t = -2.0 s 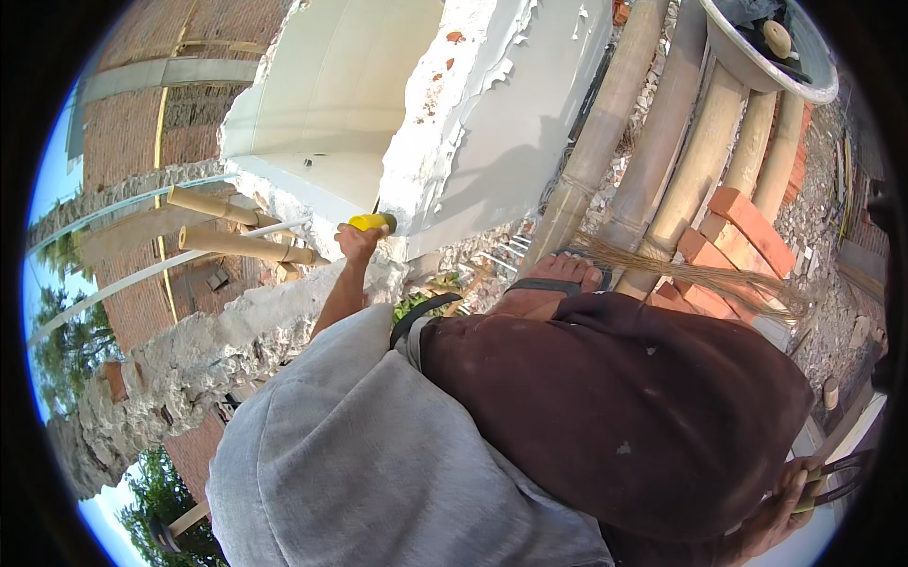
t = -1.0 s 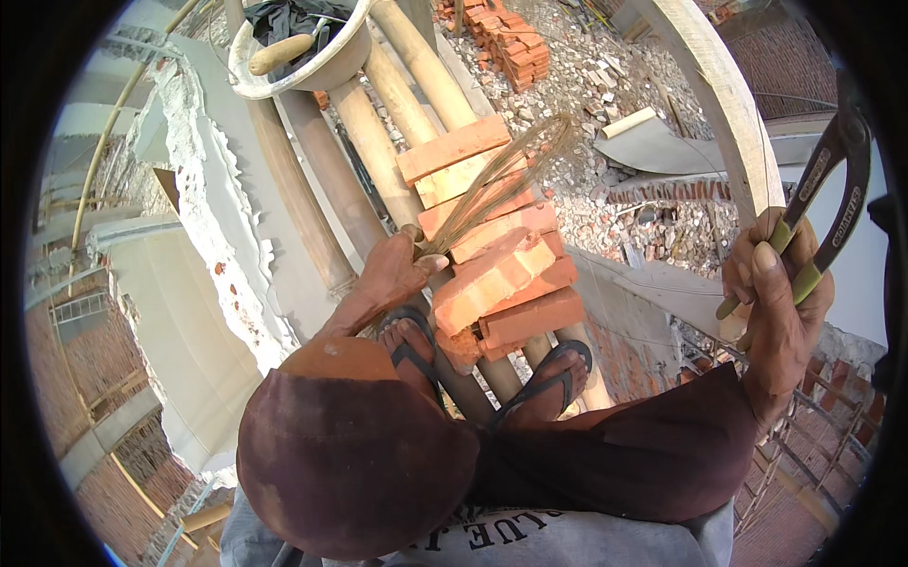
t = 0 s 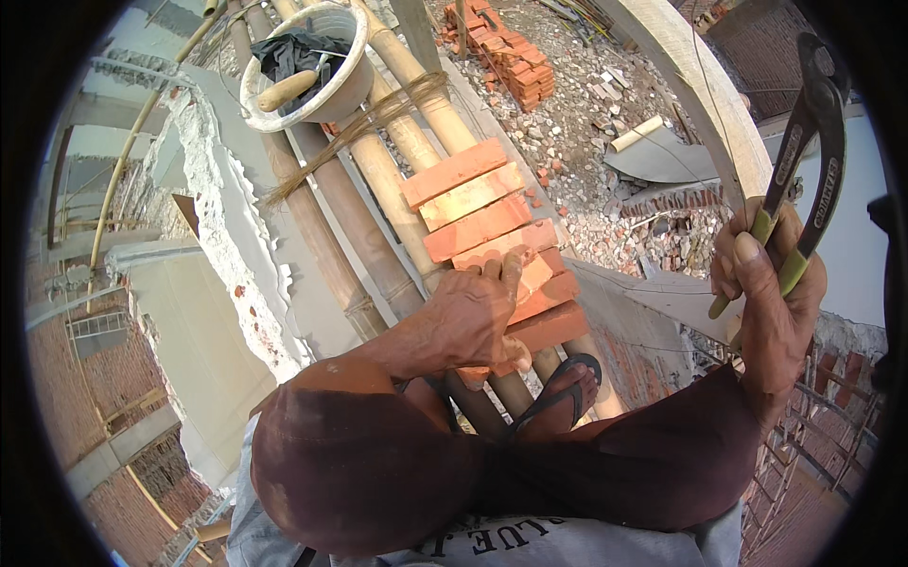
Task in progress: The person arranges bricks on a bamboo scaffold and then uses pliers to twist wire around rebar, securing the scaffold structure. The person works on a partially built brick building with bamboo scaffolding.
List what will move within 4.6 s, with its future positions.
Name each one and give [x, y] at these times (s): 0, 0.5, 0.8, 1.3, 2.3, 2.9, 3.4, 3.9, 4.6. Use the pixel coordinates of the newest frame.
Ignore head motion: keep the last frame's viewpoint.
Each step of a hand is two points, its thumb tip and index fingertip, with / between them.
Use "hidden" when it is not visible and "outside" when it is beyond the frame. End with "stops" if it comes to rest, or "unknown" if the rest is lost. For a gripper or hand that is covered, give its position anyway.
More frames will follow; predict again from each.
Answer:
pliers with green-tipped handles: [806, 149] [814, 183] [788, 158] [776, 142] [737, 125] [753, 125] [804, 181] [725, 136] [727, 147]
single strand of tie wire: [721, 135] [737, 149] [711, 146] [687, 126] [654, 128] [661, 135] [717, 168] [648, 152] [625, 173]
red brick: [518, 281] [340, 204] [332, 203] [300, 171] stops
red brick: [454, 172] [454, 172] [454, 172] [458, 157] [327, 231] [310, 217] stops
pair of red bricks: [472, 203] [472, 203] [472, 203] [472, 203] [472, 203] [490, 191] [464, 194] [360, 275] [346, 248]
left hand: [519, 335]/[508, 262] [341, 209]/[352, 177] [323, 195]/[326, 176] [472, 184]/[442, 147] [371, 237]/[349, 199] [514, 237]/[490, 163] [479, 236]/[453, 160] [354, 289]/[326, 246] [351, 295]/[319, 228]
right hand: [744, 232]/[734, 222] [750, 247]/[743, 224] [727, 241]/[720, 219] [715, 233]/[710, 219] [691, 227]/[689, 216] [701, 229]/[697, 223] [736, 275]/[733, 255] [682, 235]/[678, 219] [685, 254]/[684, 232]

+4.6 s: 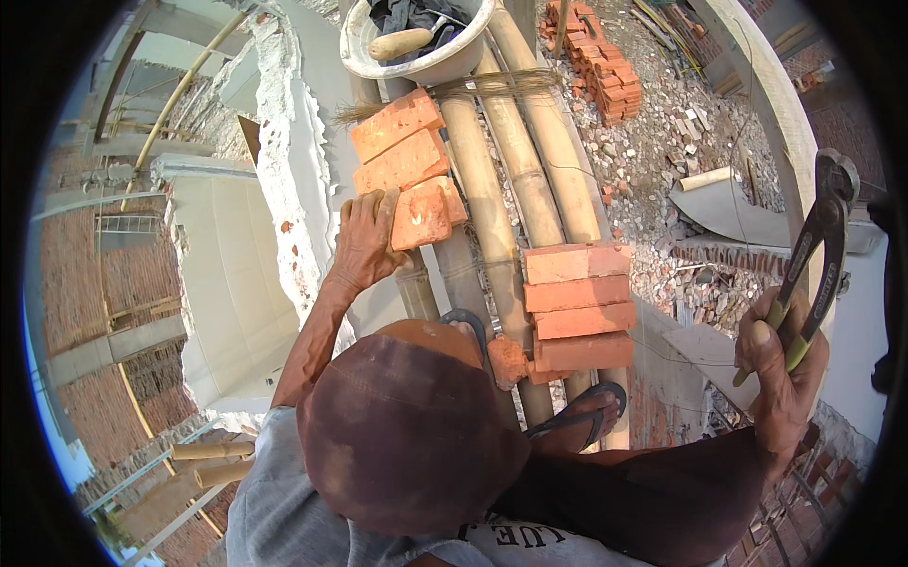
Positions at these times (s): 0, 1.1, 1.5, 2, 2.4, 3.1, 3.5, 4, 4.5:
pliers with green-tipped handles: [816, 244] [822, 241] [830, 262] [809, 242] [793, 234] [790, 228] [795, 233] [814, 245] [810, 237]
single strand of tie wire: [726, 234] [754, 256] [754, 248] [730, 235] [712, 223] [710, 226] [728, 252] [738, 245] [738, 235]
pair of red bricks: [576, 271] [594, 257] [585, 257] [400, 182] [395, 170] [393, 167] [415, 166] stops
pair of red bricks: [583, 335] [583, 335] [583, 335] [583, 335] [583, 335] [583, 335] [589, 332] [575, 294] [369, 144]
left hand: [408, 262]/[396, 187] [574, 295]/[585, 214] [549, 283]/[568, 224] [382, 216]/[382, 160] [405, 241]/[380, 183] [414, 248]/[393, 192] [547, 370]/[567, 287] [555, 329]/[544, 265] [365, 140]/[356, 139]
right hand: [757, 327]/[758, 304] [760, 326]/[758, 308] [765, 337]/[765, 324] [754, 323]/[754, 310] [741, 315]/[746, 293] [742, 312]/[745, 293] [745, 308]/[749, 291] [756, 323]/[757, 308] [753, 317]/[758, 298]

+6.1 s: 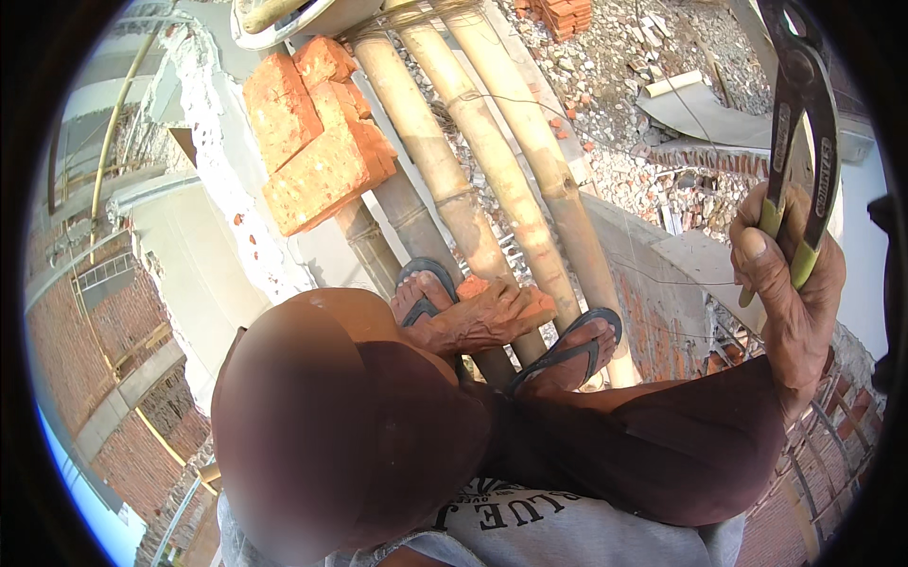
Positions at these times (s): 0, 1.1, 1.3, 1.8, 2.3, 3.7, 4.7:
pliers with green-tipped handles: [802, 120] hidden [777, 210] [750, 250] [746, 241] [692, 451] [581, 425]
single strand of tie wire: [702, 135] [771, 216] [754, 201] [713, 255] [717, 248] [693, 407] [711, 469]
broken brick pieces: [497, 295] [687, 112] hidden hidden hidden hidden hidden
left hand: [514, 323]/[550, 303] [664, 117]/[640, 127] [616, 41]/[602, 49] [782, 33]/outside [810, 94]/[758, 41] [821, 397]/[832, 386] [737, 444]/[736, 440]
right hand: [745, 232]/[750, 201] [807, 288]/[810, 258] [773, 290]/[773, 268] [749, 311]/[748, 299] [745, 307]/[739, 295] [675, 489]/[669, 490] [575, 435]/[577, 452]

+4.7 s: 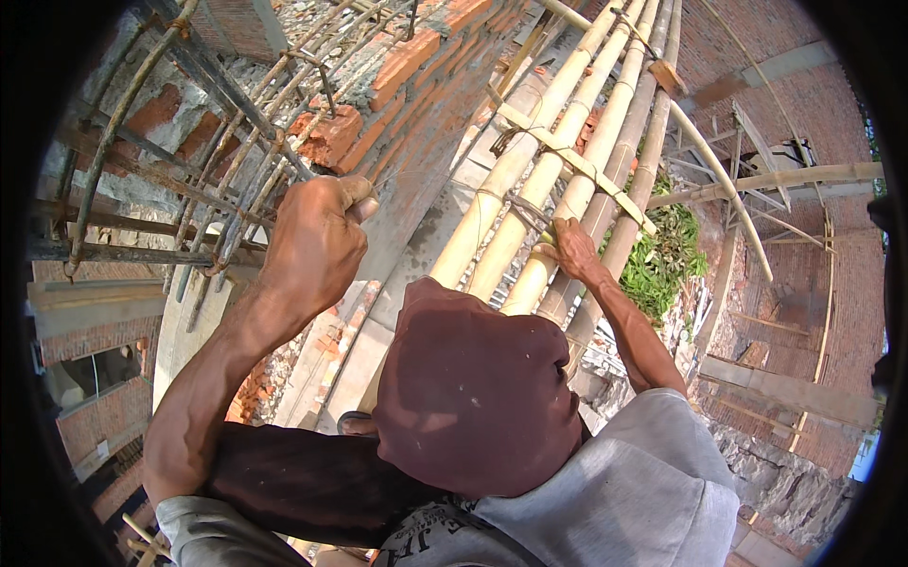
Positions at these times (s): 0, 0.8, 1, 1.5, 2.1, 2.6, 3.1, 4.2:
pliers with green-tipped handles: [536, 223] [518, 235] stops
single strand of tie wire: [418, 184] [480, 148] [478, 229] [369, 282] [326, 292] [298, 297] [299, 294] [282, 349]
left hand: [355, 203]/[353, 210] [429, 175]/[428, 171] [369, 270]/[377, 251] [240, 382]/[238, 340] [291, 332]/[290, 309] [226, 356]/[210, 300] [246, 345]/[253, 317] [244, 373]/[247, 350]
right hand: [545, 240]/[563, 217] [494, 191]/[487, 162] [545, 224]/[541, 233] [545, 222]/[532, 220] [344, 294]/[335, 281] [379, 273]/[373, 285] [358, 281]/[354, 298] [304, 348]/[307, 358]

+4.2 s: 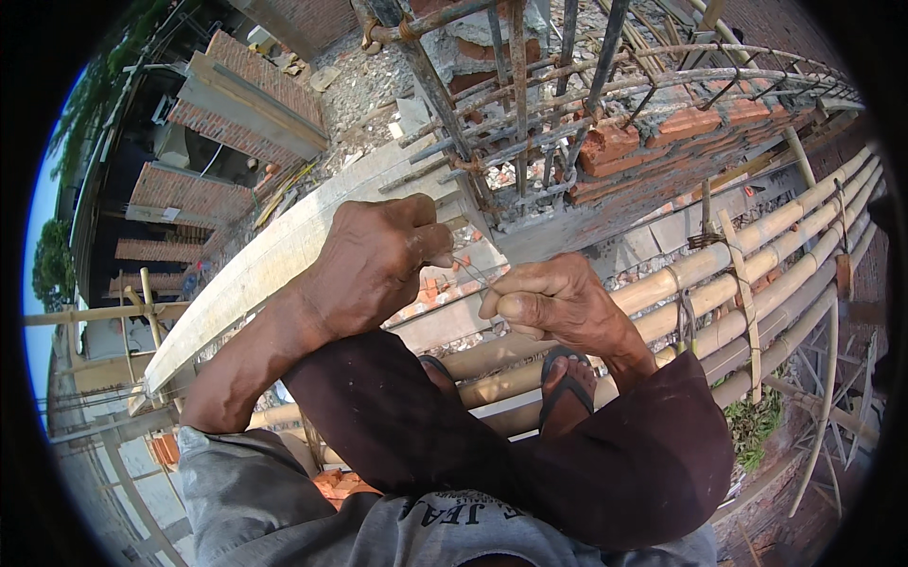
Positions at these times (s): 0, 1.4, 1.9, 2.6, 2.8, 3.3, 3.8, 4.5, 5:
single strand of tie wire: [472, 274] [469, 159] [487, 155] [475, 158] [479, 161] [473, 174] [451, 175] [440, 158] [437, 166]
left hand: [416, 265]/[439, 249] [406, 182]/[395, 151] [436, 174]/[432, 139] [443, 164]/[441, 138] [446, 169]/[447, 155] [442, 181]/[459, 172] [438, 185]/[449, 170] [434, 154]/[439, 175] [434, 168]/[454, 196]
right hand: [498, 289]/[484, 297] [560, 154]/[527, 115] [550, 136]/[529, 107] [501, 141]/[500, 136] [500, 142]/[504, 134] [488, 226]/[479, 160] [470, 253]/[466, 189] [594, 265]/[605, 240] [671, 341]/[691, 315]

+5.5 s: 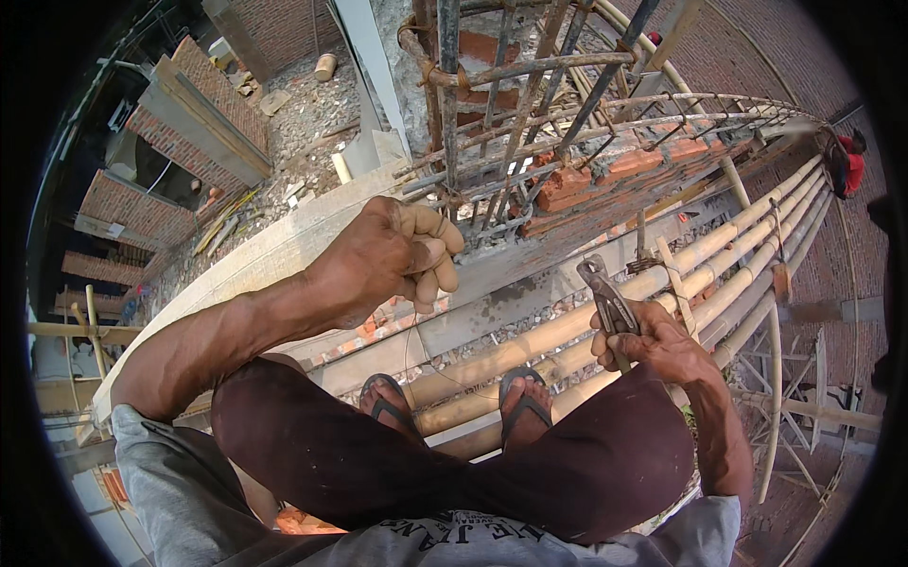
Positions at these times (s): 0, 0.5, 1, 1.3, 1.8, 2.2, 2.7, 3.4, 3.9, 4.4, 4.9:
pliers with green-tipped handles: [610, 305] [501, 269] [488, 246] [488, 241] [487, 223] [490, 242] [542, 285] [506, 213] [510, 204] [509, 201] [505, 220]
single strand of tie wire: [447, 220] [463, 219] [467, 219] [465, 220] [460, 215] [458, 275] [453, 196] stops
left hand: [444, 248]/[454, 254] [451, 259]/[467, 261] [458, 263]/[474, 266] [448, 264]/[464, 266] [452, 266]/[468, 268] [452, 266]/[466, 242] [555, 249]/[562, 221] [582, 261]/[574, 241] [587, 249]/[587, 215] [597, 246]/[587, 234] [580, 282]/[576, 261]
right hand: [615, 342]/[602, 334] [542, 301]/[527, 278] [548, 306]/[541, 278] [556, 305]/[549, 267] [541, 268]/[534, 244] [499, 280]/[518, 274] [570, 329]/[578, 253] [578, 321]/[587, 328] [628, 297]/[631, 265] [622, 291]/[630, 246] [573, 328]/[581, 326]

